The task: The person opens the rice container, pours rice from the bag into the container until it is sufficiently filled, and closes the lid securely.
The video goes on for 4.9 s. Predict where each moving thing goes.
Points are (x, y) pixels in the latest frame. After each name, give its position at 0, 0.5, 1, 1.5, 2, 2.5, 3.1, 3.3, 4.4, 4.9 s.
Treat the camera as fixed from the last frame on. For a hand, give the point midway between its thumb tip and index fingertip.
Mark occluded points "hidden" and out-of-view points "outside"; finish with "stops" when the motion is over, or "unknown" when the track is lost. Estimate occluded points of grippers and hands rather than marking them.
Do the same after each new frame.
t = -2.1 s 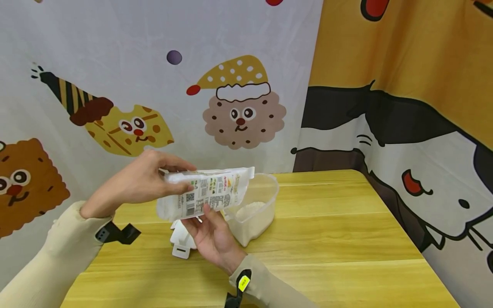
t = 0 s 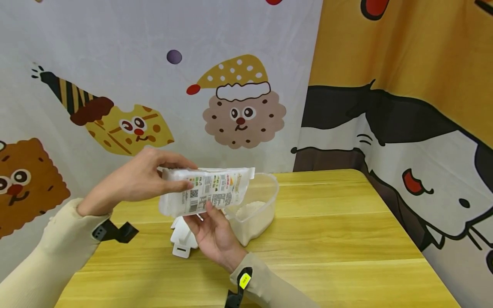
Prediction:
white printed rice bag: (206, 190) (207, 189) (207, 188) (208, 187) (208, 187) (210, 186) (212, 181) (216, 182) (226, 182) (233, 181)
left hand: (196, 179) (196, 178) (196, 176) (194, 170) (192, 177) (195, 175) (200, 171) (204, 172) (225, 173) (234, 167)
right hand: (203, 194) (204, 194) (205, 194) (207, 193) (207, 193) (202, 199) (207, 212) (221, 204) (235, 176) (242, 177)

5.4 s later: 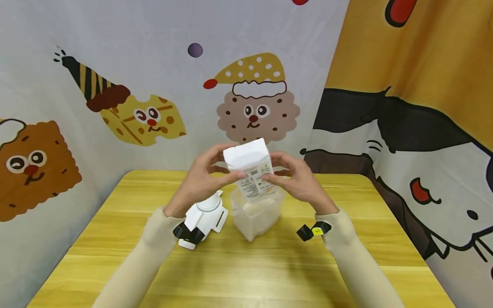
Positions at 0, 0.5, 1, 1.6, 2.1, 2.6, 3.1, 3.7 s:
white printed rice bag: (252, 172) (255, 171) (253, 168) (257, 163) (259, 165) (258, 161) (273, 151) (309, 157)
left hand: (242, 161) (241, 161) (240, 156) (245, 173) (246, 176) (243, 178) (245, 197) (247, 204)
right hand: (264, 168) (266, 168) (267, 170) (271, 167) (273, 167) (272, 165) (286, 155) (320, 158)

